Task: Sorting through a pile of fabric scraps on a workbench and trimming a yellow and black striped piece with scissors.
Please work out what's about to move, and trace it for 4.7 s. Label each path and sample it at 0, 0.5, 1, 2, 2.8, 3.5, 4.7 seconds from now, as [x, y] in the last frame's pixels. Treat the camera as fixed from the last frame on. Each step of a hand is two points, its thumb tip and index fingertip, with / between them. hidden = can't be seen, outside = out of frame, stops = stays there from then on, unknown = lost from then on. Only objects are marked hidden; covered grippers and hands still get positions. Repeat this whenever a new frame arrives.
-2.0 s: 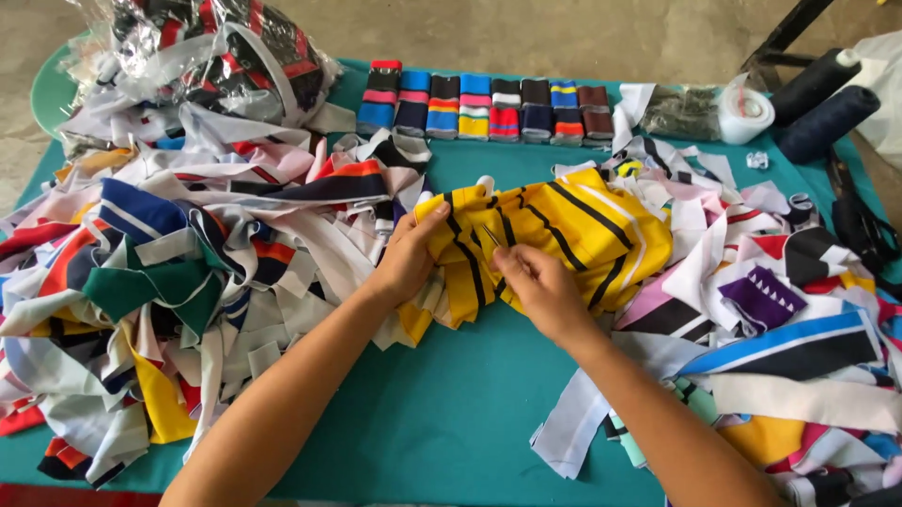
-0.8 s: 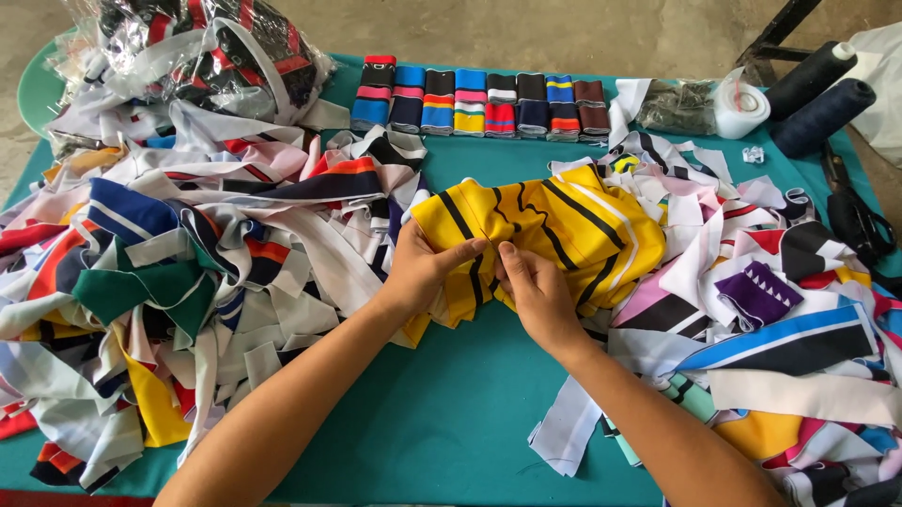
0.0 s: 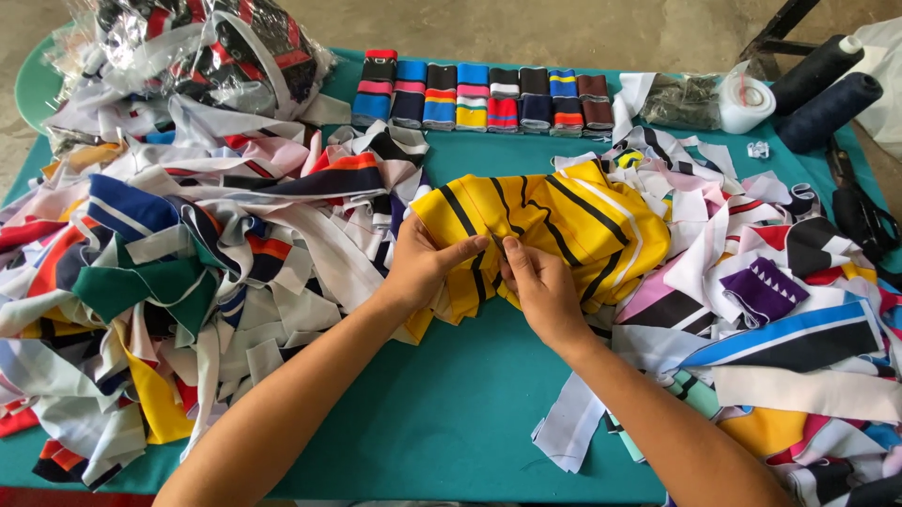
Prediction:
left hand: [493, 239]/[474, 202] [497, 245]/[477, 205] [499, 248]/[480, 209] [511, 258]/[491, 222] [511, 268]/[495, 235] [515, 277]/[500, 244] [514, 285]/[507, 243]

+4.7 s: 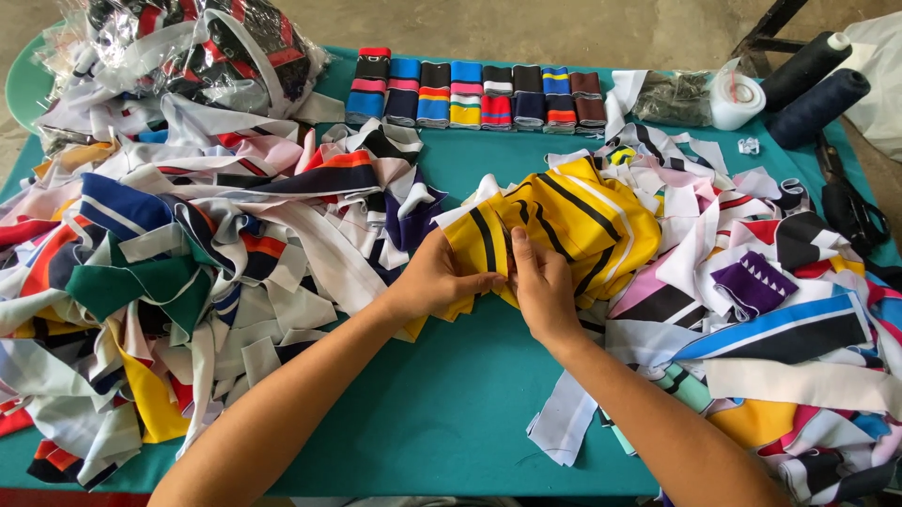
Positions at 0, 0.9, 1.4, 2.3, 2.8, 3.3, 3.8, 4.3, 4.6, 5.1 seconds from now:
yellow fabric with black and white stripes: [572, 225] [572, 226] [572, 227] [571, 227] [572, 227] [573, 227] [573, 228] [576, 228] [559, 241] [584, 223]
small thread snips: hidden hidden hidden hidden hidden hidden hidden [504, 241] [571, 203] [532, 237]
left hand: [509, 281]/[502, 240] [476, 229]/[481, 225] [482, 227]/[483, 212] [491, 238]/[487, 212] [487, 243]/[487, 217] [482, 246]/[485, 221] [482, 250]/[488, 237] [485, 250]/[487, 249] [478, 217]/[482, 242] [491, 235]/[488, 258]
right hand: [514, 222]/[514, 281] [513, 231]/[502, 282] [511, 232]/[504, 281] [507, 231]/[502, 281] [507, 230]/[504, 283] [507, 230]/[504, 279] [507, 228]/[507, 278] [512, 224]/[510, 273] [563, 203]/[550, 234] [503, 240]/[505, 242]

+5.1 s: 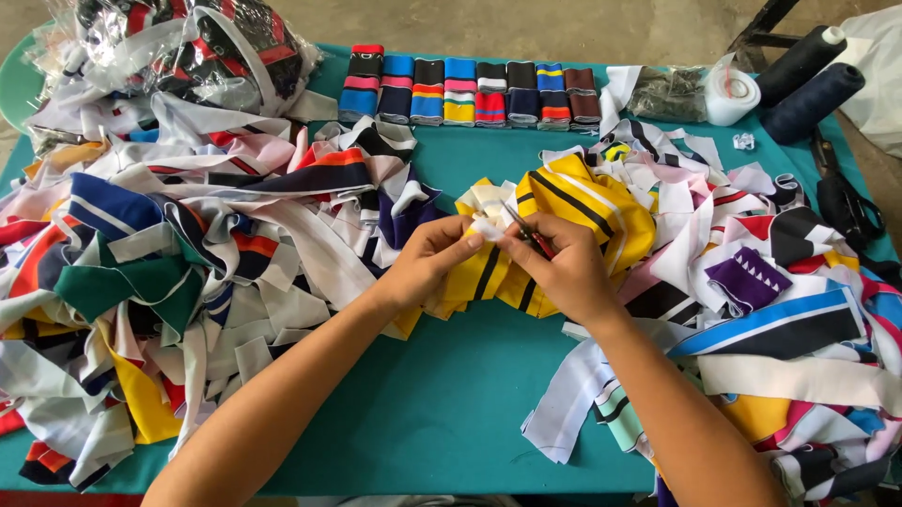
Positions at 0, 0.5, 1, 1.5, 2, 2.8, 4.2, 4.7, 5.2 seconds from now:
small thread snips: [528, 232] [531, 212] [537, 228] hidden hidden hidden hidden hidden hidden
left hand: [488, 231]/[485, 254] [479, 243]/[497, 216] [470, 227]/[475, 207] [483, 239]/[486, 204] stops
right hand: [500, 236]/[501, 238] [516, 215]/[506, 217] [533, 226]/[523, 216] [515, 216]/[537, 271] [508, 214]/[518, 257] [506, 218]/[522, 256] stops

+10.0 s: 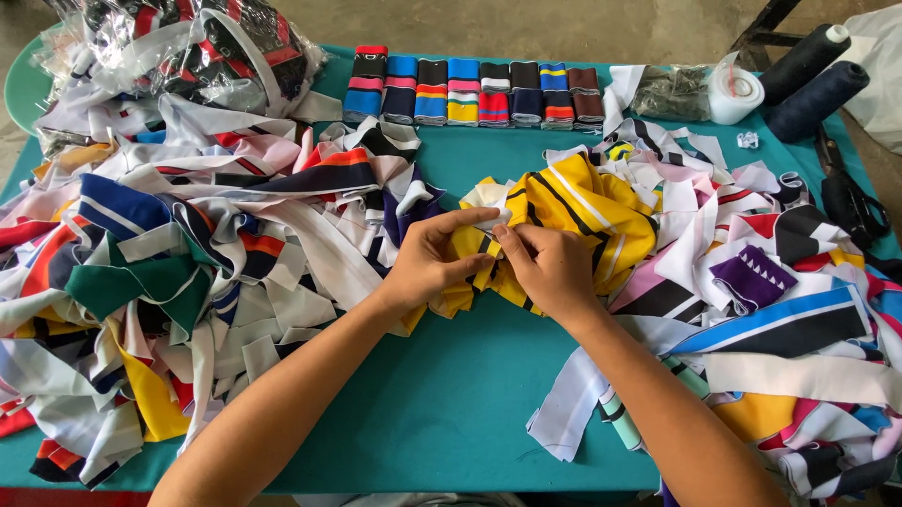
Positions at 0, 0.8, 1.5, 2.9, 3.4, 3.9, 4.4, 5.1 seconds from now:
yellow fabric with black and white stripes: [578, 217] [579, 216] [580, 217] [579, 216] [580, 217] [566, 231] [544, 231] [575, 211]
long yellow strip with one black stripe: [457, 293] [458, 294] [459, 294] [458, 298] [458, 298] [455, 285] [438, 232] [539, 229]
small thread snips: hidden hidden hidden hidden hidden [555, 217] [541, 200] [520, 201]
left hand: [496, 254]/[501, 202] [497, 260]/[500, 197] [498, 262]/[501, 198] [500, 274]/[506, 200] [501, 274]/[510, 205] [489, 249]/[481, 177] [403, 151]/[385, 106] [504, 278]/[518, 259]
right hand: [498, 221]/[514, 265] [499, 220]/[519, 268] [495, 215]/[521, 265] [495, 222]/[518, 270] [494, 222]/[512, 269] [518, 211]/[532, 202] [523, 218]/[544, 180] [594, 174]/[587, 171]

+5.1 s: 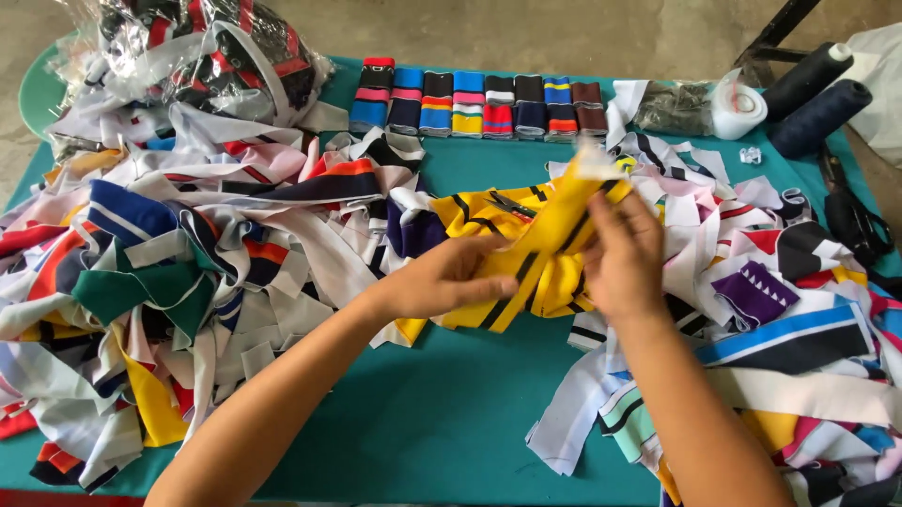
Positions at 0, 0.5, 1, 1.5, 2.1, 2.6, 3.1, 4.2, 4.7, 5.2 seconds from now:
long yellow strip with one black stripe: [543, 239] [561, 244] [470, 191] [456, 208] [423, 180] [384, 161] [428, 184] [533, 262] [450, 215] [423, 198]
left hand: [508, 287]/[522, 268] [495, 338]/[515, 352] [433, 177]/[466, 125] [426, 165]/[450, 133] [261, 86]/[258, 44] [134, 73]/[129, 38] [357, 156]/[426, 115] [521, 294]/[514, 312] [441, 166]/[441, 136] [393, 135]/[384, 110]
right hand: [598, 186]/[591, 183] [674, 167]/[667, 160] [505, 281]/[476, 285] [495, 291]/[467, 271] [576, 257]/[557, 241] [605, 241]/[594, 235] [483, 264]/[509, 207] [584, 205]/[564, 162] [487, 270]/[480, 279] [486, 288]/[482, 295]

